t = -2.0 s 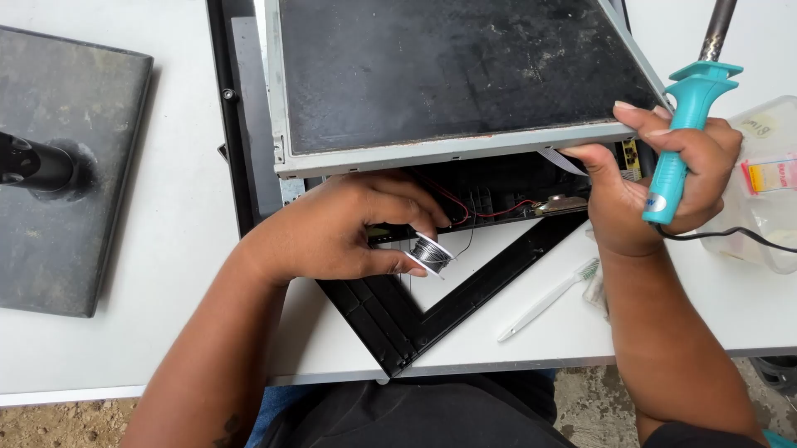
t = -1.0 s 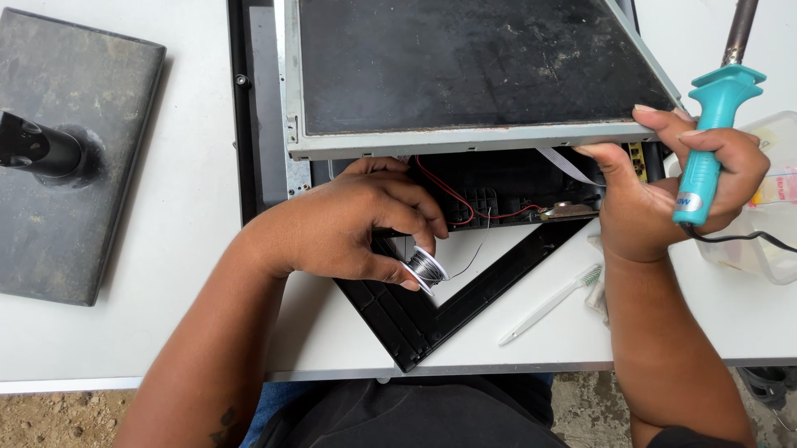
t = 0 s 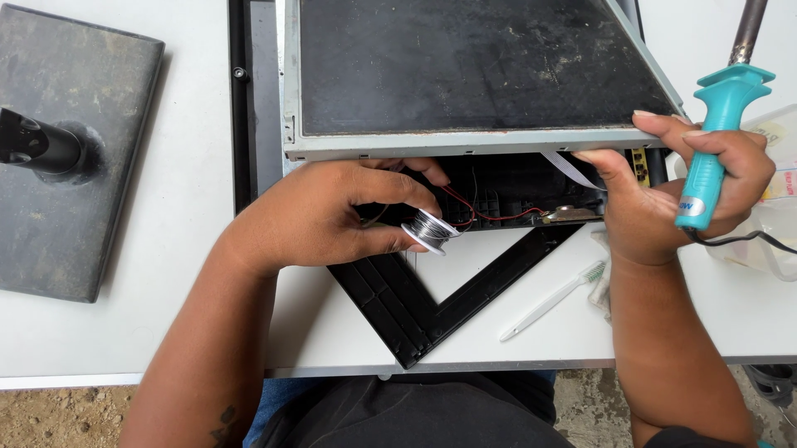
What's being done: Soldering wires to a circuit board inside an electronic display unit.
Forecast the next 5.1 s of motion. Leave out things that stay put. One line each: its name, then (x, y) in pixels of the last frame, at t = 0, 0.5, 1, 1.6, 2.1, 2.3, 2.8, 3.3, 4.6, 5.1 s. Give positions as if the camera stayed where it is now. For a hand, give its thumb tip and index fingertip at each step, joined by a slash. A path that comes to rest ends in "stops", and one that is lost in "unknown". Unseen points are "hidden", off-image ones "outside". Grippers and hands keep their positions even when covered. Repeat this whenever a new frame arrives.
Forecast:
teal soldering iron: (722, 118) (721, 118) (761, 84) (669, 38) (672, 58) (691, 45) (679, 27) (675, 16) (635, 20) (751, 11)
spool of solder wire: (430, 231) (432, 189) (424, 200) (420, 210) (419, 210) (419, 212) stops
metal-framed LCD panel: (471, 56) (469, 57) (477, 59) (473, 49) (484, 42) (487, 28) (471, 18) outside outside (454, 20)
left hand: (418, 249)/(440, 218) (424, 203)/(435, 159) (406, 209)/(433, 180) (398, 222)/(433, 196) (400, 224)/(429, 196) (401, 225)/(431, 199) (406, 226)/(438, 195) stops
right hand: (580, 162)/(692, 139) (572, 165)/(691, 146) (750, 110)/(750, 113) (614, 28)/(646, 51) (630, 35)/(653, 61) (653, 21)/(673, 47) (646, 9)/(671, 25) outside/(663, 13) outside/(625, 21) outside

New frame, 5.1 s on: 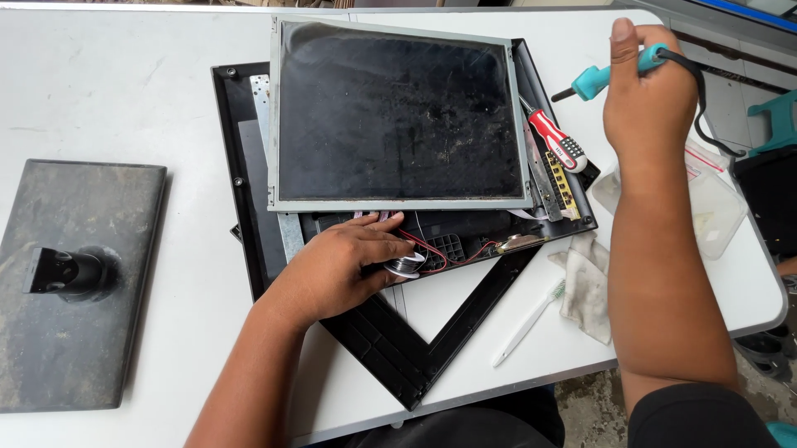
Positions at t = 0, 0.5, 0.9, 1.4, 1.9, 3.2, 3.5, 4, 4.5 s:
teal soldering iron: (608, 76) (754, 121) (560, 241) (502, 222) (512, 220) (432, 178) (435, 186) (443, 168) (433, 163)
spool of solder wire: (405, 264) (405, 262) (406, 258) (363, 212) (350, 188) (314, 209) (355, 247) (373, 263) (375, 264)
metal-framed LCD panel: (397, 116) (397, 116) (401, 114) (400, 112) (391, 105) (391, 105) (389, 105) (384, 92) (375, 89)
left hand: (394, 277)/(413, 249) (394, 274)/(414, 249) (401, 278)/(412, 242) (365, 224)/(368, 199) (357, 201)/(354, 178) (317, 224)/(314, 197) (348, 259)/(354, 233) (360, 273)/(371, 252) (360, 274)/(373, 255)
right hand: (628, 21)/(617, 46) outside/(760, 158) (661, 324)/(579, 235) (582, 247)/(522, 211) (527, 235)/(513, 206) (419, 212)/(423, 195) (420, 196)/(428, 201) (421, 177)/(423, 176) (409, 173)/(420, 177)

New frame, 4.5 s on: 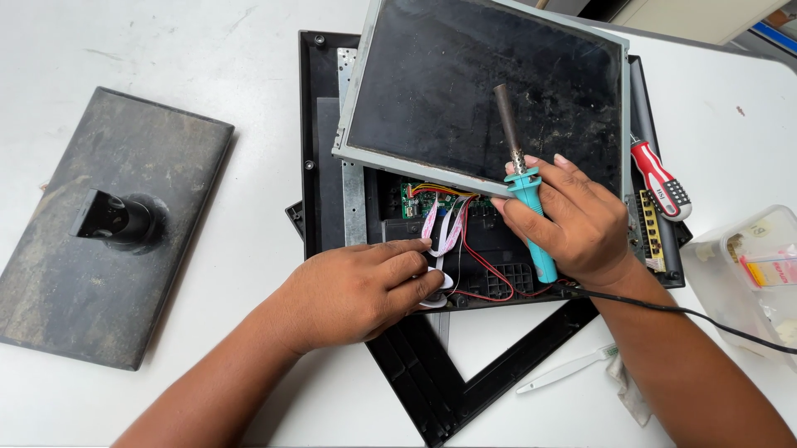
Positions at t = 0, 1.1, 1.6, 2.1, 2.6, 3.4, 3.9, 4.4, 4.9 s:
teal soldering iron: (527, 193) (578, 203) (532, 224) (527, 224) (526, 226) (523, 228) (521, 228) (519, 231) (517, 234)
spool of solder wire: (435, 289) (370, 204) (367, 198) (375, 200) (357, 193) stops
left hand: (416, 295)/(435, 277) (368, 208)/(359, 158) (361, 198)/(360, 168) (364, 199)/(372, 160) (351, 183)/(364, 164) (348, 183)/(361, 166) stops
right hand: (494, 196)/(509, 205) (605, 208)/(580, 178) (527, 242)/(534, 204) (513, 228)/(519, 200) (514, 232)/(520, 204) (510, 233)/(516, 206) (507, 236)/(515, 208) stops

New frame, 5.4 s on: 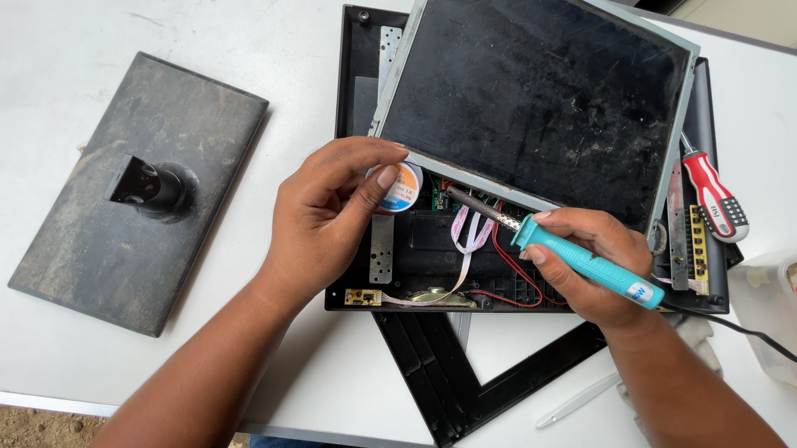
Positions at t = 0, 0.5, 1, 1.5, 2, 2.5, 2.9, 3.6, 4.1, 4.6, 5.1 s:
teal soldering iron: (550, 243) (549, 243) (551, 237) (549, 225) (541, 238) (526, 246) (530, 255) (559, 257) (536, 251) stops
left hand: (388, 172)/(401, 157) (391, 174)/(403, 160) (391, 173)/(403, 161) (386, 173)/(401, 159) (387, 175)/(403, 161) (389, 175)/(407, 165) (391, 178)/(407, 166) (401, 185)/(415, 174) stops
right hand: (534, 250)/(546, 220) (532, 249)/(545, 220) (535, 240)/(546, 216) (528, 216)/(535, 199) (522, 224)/(528, 209) (503, 225)/(510, 221) (507, 233)/(515, 227) (535, 227)/(545, 224) (514, 226)/(521, 224) stops

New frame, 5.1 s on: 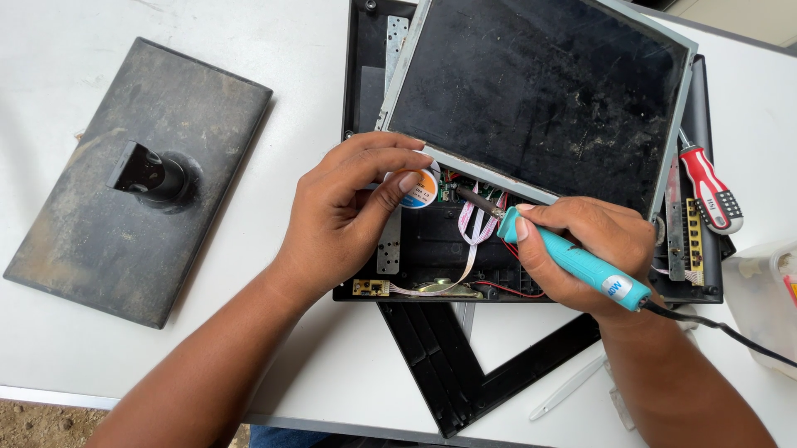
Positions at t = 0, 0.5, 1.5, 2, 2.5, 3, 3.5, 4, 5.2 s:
teal soldering iron: (544, 243) (546, 241) (607, 242) (564, 254) (532, 260) (542, 253) (553, 245) (561, 240) (592, 283)
spool of solder wire: (418, 187) (408, 170) (451, 186) (436, 178) (439, 186) (438, 185) (435, 186) (434, 188) (445, 230)
left hand: (411, 174)/(425, 163) (399, 169)/(416, 155) (438, 192)/(458, 183) (426, 182)/(438, 170) (432, 187)/(445, 178) (431, 187)/(442, 180) (428, 188)/(441, 181) (426, 192)/(438, 183) (432, 236)/(444, 232)
right hand: (522, 218)/(528, 218) (524, 218)/(530, 223) (570, 227)/(577, 216) (532, 227)/(545, 234) (512, 236)/(543, 270) (524, 238)/(533, 242) (535, 217)/(547, 227) (542, 210)/(548, 220) (545, 250)/(542, 246)

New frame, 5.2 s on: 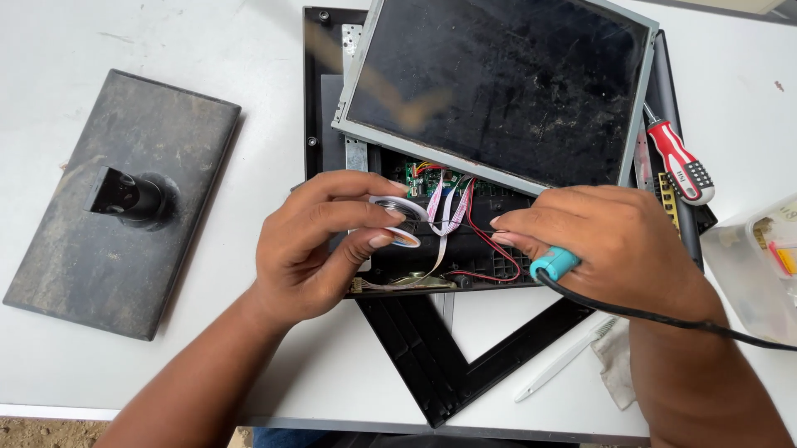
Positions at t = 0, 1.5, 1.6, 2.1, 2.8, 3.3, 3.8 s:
teal soldering iron: (550, 261) (570, 242) (531, 259) (498, 257) (490, 265) (478, 266) (472, 271)
spool of solder wire: (395, 221) (296, 215) (278, 216) (268, 186) (275, 187) (281, 189) (283, 188)
left hand: (383, 228)/(393, 223) (295, 201)/(304, 185) (284, 197)/(294, 184) (259, 160)/(293, 152) (269, 159)/(302, 158) (276, 161)/(308, 159) (278, 162)/(307, 159)
right hand: (503, 234)/(501, 230) (639, 266)/(581, 218) (549, 274)/(530, 237) (511, 224)/(503, 249) (501, 231)/(492, 252) (486, 237)/(479, 256) (481, 245)/(473, 260)

